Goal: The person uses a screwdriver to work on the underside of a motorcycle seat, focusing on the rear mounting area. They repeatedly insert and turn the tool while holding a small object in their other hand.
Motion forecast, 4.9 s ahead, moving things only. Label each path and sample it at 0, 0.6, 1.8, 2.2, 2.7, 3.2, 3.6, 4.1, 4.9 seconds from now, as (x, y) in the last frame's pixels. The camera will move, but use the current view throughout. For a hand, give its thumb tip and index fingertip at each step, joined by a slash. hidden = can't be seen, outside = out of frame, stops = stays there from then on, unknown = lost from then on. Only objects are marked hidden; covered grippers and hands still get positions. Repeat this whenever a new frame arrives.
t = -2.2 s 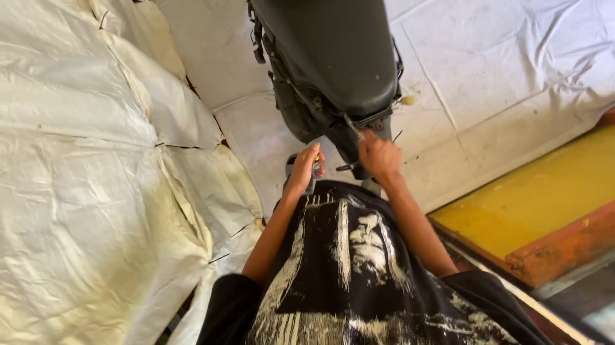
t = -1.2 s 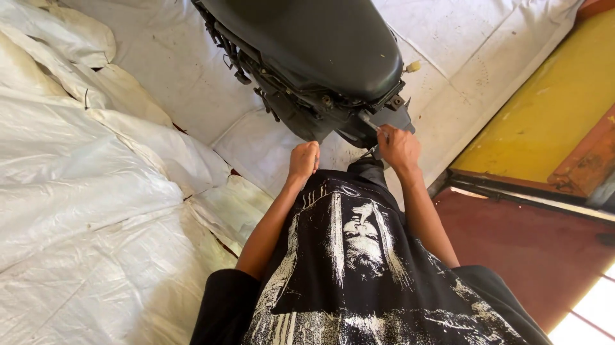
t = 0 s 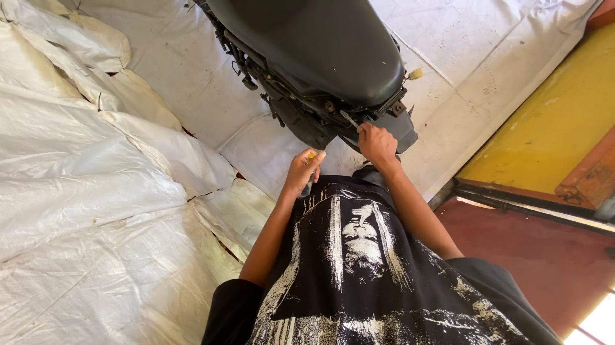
small toothbrush-like tool: (354, 123) (353, 127) (353, 120) (353, 120) (366, 126) (359, 121) stops

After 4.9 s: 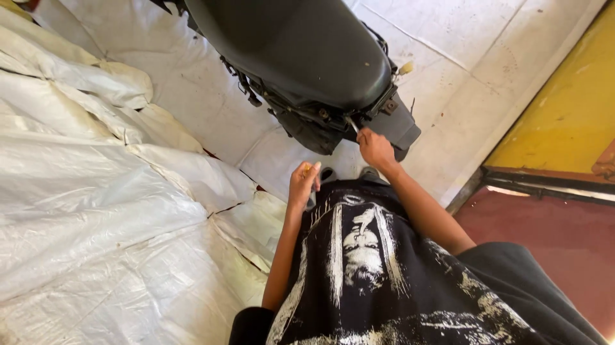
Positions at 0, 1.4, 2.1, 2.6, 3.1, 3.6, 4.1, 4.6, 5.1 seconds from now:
small toothbrush-like tool: (355, 127) (357, 127) (347, 128) (335, 132) (329, 128) (316, 123) (322, 121) (321, 120) (313, 119)
small clear bottle: (311, 190) (310, 163) (281, 145) (277, 145) (273, 145) (265, 145) (262, 147) stops
left hand: (318, 164)/(317, 174) (306, 131)/(318, 151) (298, 117)/(295, 140) (294, 118)/(291, 140) (291, 124)/(286, 142) (278, 117)/(279, 139) (274, 118)/(276, 139) stops
right hand: (361, 136)/(359, 137) (363, 135)/(361, 138) (349, 138)/(346, 142) (335, 142)/(334, 146) (329, 138)/(329, 142) (317, 132)/(320, 137) (322, 130)/(325, 134) (324, 131)/(327, 134) (321, 126)/(323, 128)

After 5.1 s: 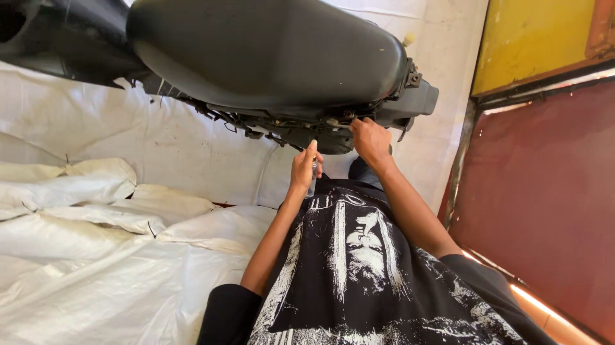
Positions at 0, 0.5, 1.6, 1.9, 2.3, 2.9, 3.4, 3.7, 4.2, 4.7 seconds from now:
small toothbrush-like tool: (342, 125) (353, 115) (347, 126) (352, 128) (353, 126) (348, 124) (338, 123) (337, 120) (358, 112) (375, 106)
small clear bottle: (313, 175) (312, 170) (311, 175) (309, 177) (309, 176) (310, 177) (312, 179) (323, 185) (344, 179) (345, 176)
left hand: (315, 143)/(322, 161) (314, 141)/(321, 159) (313, 144)/(320, 162) (312, 147)/(319, 164) (311, 147)/(317, 164) (310, 146)/(318, 162) (308, 148)/(318, 163) (316, 157)/(327, 170) (340, 153)/(349, 168) (343, 150)/(349, 167)
right hand: (354, 128)/(355, 129) (367, 118)/(367, 119) (359, 132)/(362, 134) (365, 131)/(368, 133) (363, 125)/(366, 128) (357, 124)/(360, 129) (348, 122)/(353, 123) (348, 122)/(353, 120) (370, 115)/(371, 114) (383, 112)/(383, 114)

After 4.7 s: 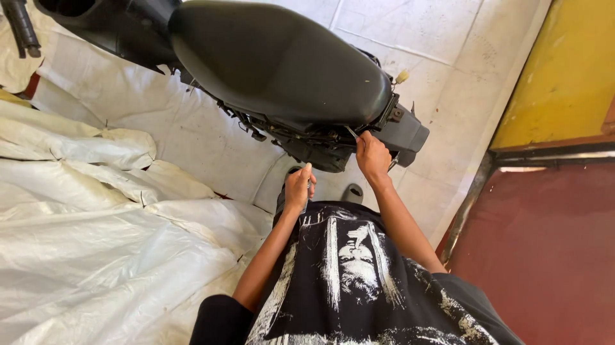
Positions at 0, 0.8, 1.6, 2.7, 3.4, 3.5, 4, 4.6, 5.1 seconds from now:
small toothbrush-like tool: (354, 134) (326, 137) (309, 140) (303, 137) (290, 136) (299, 135) (311, 135) (305, 137) (320, 136)
small clear bottle: (307, 191) (271, 160) hidden (240, 155) (232, 156) (232, 157) (234, 158) (237, 156) (239, 158)
left hand: (310, 166)/(314, 184) (278, 140)/(276, 159) (266, 145)/(258, 159) (252, 142)/(248, 156) (244, 138)/(243, 153) (245, 139)/(244, 154) (246, 143)/(244, 157) (249, 141)/(248, 155) (253, 142)/(251, 156)
right hand: (359, 141)/(361, 143) (335, 146)/(333, 146) (306, 148)/(299, 152) (298, 146)/(290, 148) (290, 147)/(284, 151) (298, 142)/(293, 146) (310, 144)/(308, 146) (303, 144)/(300, 148) (317, 146)/(312, 150)

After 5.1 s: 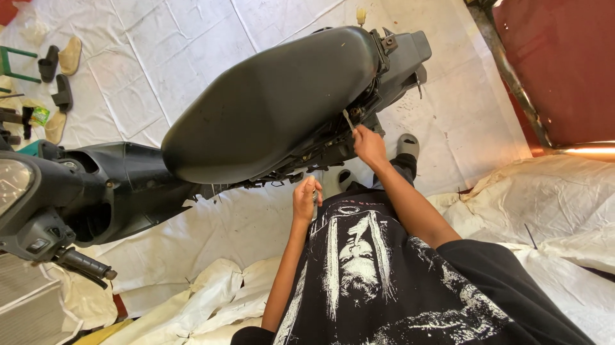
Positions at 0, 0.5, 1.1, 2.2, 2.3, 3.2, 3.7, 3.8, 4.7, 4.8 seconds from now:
small toothbrush-like tool: (350, 123) (343, 138) (347, 130) (346, 133) (342, 135) (329, 139) (328, 142) (326, 145) (310, 153) (306, 153)
small clear bottle: (314, 199) (314, 200) (318, 202) (343, 197) (348, 195) (319, 194) (311, 195) (313, 196) hidden hidden
left hand: (312, 177)/(321, 189) (309, 177)/(319, 188) (311, 178)/(322, 189) (322, 178)/(339, 182) (330, 175)/(346, 181) (302, 174)/(319, 181) (298, 179)/(313, 189) (300, 179)/(315, 191) (298, 191)/(312, 200) (302, 188)/(314, 196)
right hand: (356, 131)/(355, 139) (350, 146)/(353, 155) (356, 137)/(359, 141) (357, 129)/(362, 126) (353, 133)/(357, 130) (339, 135)/(344, 133) (338, 140)/(343, 138) (335, 143)/(341, 140) (319, 153)/(325, 148) (314, 151)/(321, 146)

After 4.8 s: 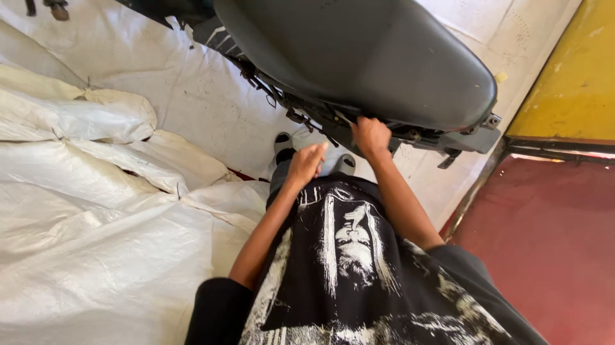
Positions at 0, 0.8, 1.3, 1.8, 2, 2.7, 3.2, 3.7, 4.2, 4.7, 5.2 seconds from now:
small toothbrush-like tool: (346, 120) (345, 124) (340, 127) (335, 121) (337, 123) (337, 128) (332, 123) (348, 129) (332, 118) (346, 124) (356, 122)
small clear bottle: hidden (292, 133) (286, 131) (279, 128) (276, 126) (267, 133) (262, 135) (263, 133) (263, 133) (251, 142) (266, 145)
left hand: (325, 147)/(324, 161) (296, 130)/(296, 147) (293, 126)/(290, 143) (283, 126)/(280, 141) (277, 124)/(274, 139) (273, 120)/(272, 135) (271, 119)/(270, 135) (271, 118)/(269, 133) (271, 116)/(272, 132) (263, 116)/(265, 132) (278, 122)/(278, 138)
right hand: (353, 127)/(361, 128) (351, 132)/(354, 136) (345, 133)/(349, 137) (339, 130)/(343, 135) (341, 132)/(345, 139) (338, 135)/(341, 142) (334, 131)/(337, 137) (352, 138)/(357, 144) (336, 127)/(341, 133) (352, 133)/(358, 139) (362, 130)/(368, 134)

